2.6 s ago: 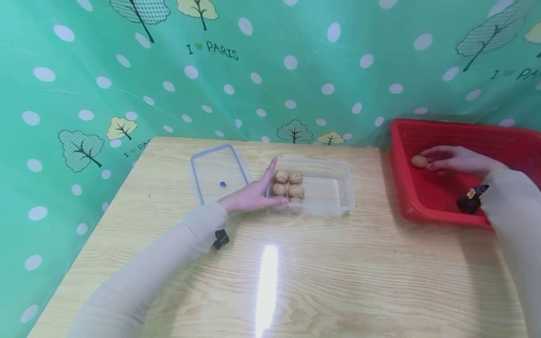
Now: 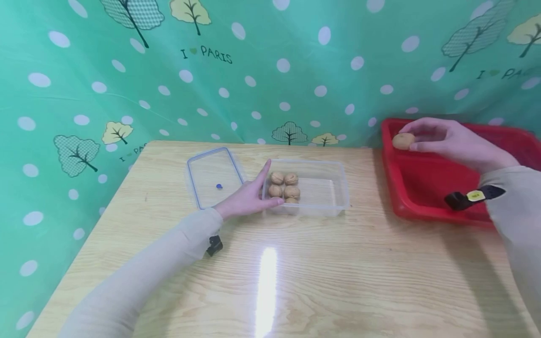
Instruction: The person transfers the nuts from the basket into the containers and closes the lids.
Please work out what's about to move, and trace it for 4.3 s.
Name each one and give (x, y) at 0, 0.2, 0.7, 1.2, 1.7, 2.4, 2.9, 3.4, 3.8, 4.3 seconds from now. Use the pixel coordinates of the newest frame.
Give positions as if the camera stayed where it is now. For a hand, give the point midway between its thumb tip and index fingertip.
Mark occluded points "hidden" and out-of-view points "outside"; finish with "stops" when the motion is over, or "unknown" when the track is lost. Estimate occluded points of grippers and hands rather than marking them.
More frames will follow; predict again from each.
walnut: (403, 141) (398, 145) (370, 154) (338, 177) (314, 194) (305, 200) stops
left hand: (273, 179) (273, 179) (273, 178) (271, 179) (271, 180) (270, 180) (267, 182) (242, 184) (216, 177) (189, 178)
right hand: (405, 142) (400, 144) (371, 155) (338, 176) (315, 193) (305, 200) (303, 203) (302, 198) (299, 187) (275, 183)

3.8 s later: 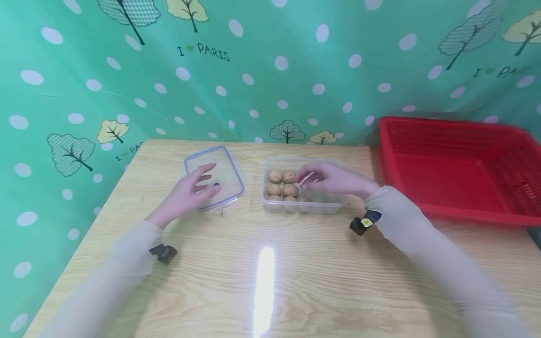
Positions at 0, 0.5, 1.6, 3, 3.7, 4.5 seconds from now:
clear lid with blue rim: (214, 177) (214, 177) (214, 177) (214, 179) (210, 179) (204, 168)
left hand: (213, 176) (186, 177) (181, 184) (172, 173) (176, 176) (166, 167)
right hand: (297, 186) (274, 182) (232, 161) (227, 158) (226, 162) (222, 151)

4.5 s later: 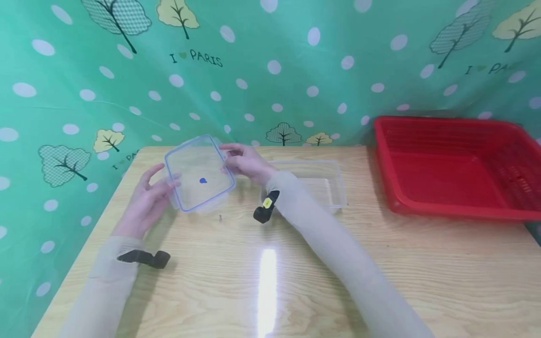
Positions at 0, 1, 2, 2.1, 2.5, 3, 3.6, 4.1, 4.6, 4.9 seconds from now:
clear lid with blue rim: (200, 174) (233, 182) (276, 168) (279, 169) (292, 173) (301, 179) stops
left hand: (161, 174) (193, 162) (229, 164) (233, 166) (247, 168) (256, 172) stops
right hand: (217, 156) (253, 159) (310, 154) (314, 154) (327, 158) (335, 164) (338, 169) (339, 170) (342, 174) (341, 174)

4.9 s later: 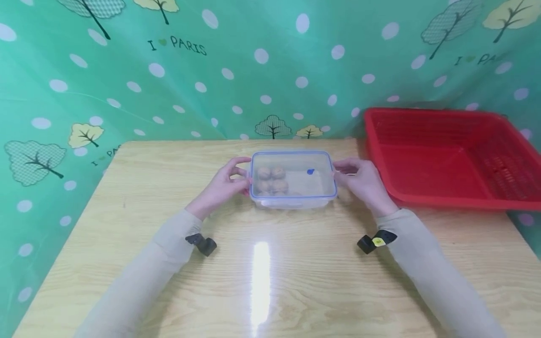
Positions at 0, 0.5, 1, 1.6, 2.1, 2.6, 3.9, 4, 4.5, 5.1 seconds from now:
left hand: (247, 170) (246, 165) (245, 165) (245, 165) (245, 165) (245, 164) (245, 164) (246, 163) (263, 152) (275, 152)
right hand: (331, 168) (328, 161) (327, 160) (326, 164) (328, 163) (327, 158) (327, 159) (327, 159) (327, 160) (319, 157)

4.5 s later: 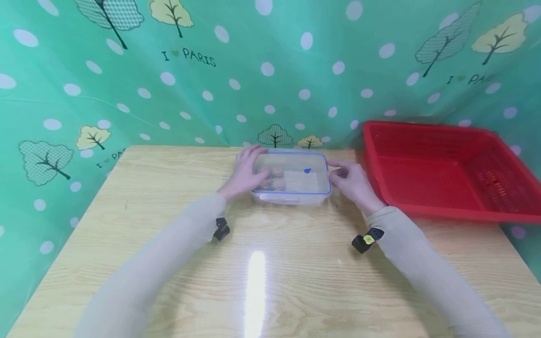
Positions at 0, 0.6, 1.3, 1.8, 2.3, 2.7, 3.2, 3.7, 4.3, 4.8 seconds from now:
left hand: (266, 159) (277, 159) (279, 161) (281, 165) (282, 170) (282, 171) (279, 177) (277, 181) stops
right hand: (327, 168) (320, 165) (288, 161) (286, 163) (287, 167) (288, 168) (289, 168) (288, 168) (296, 187) (297, 190)

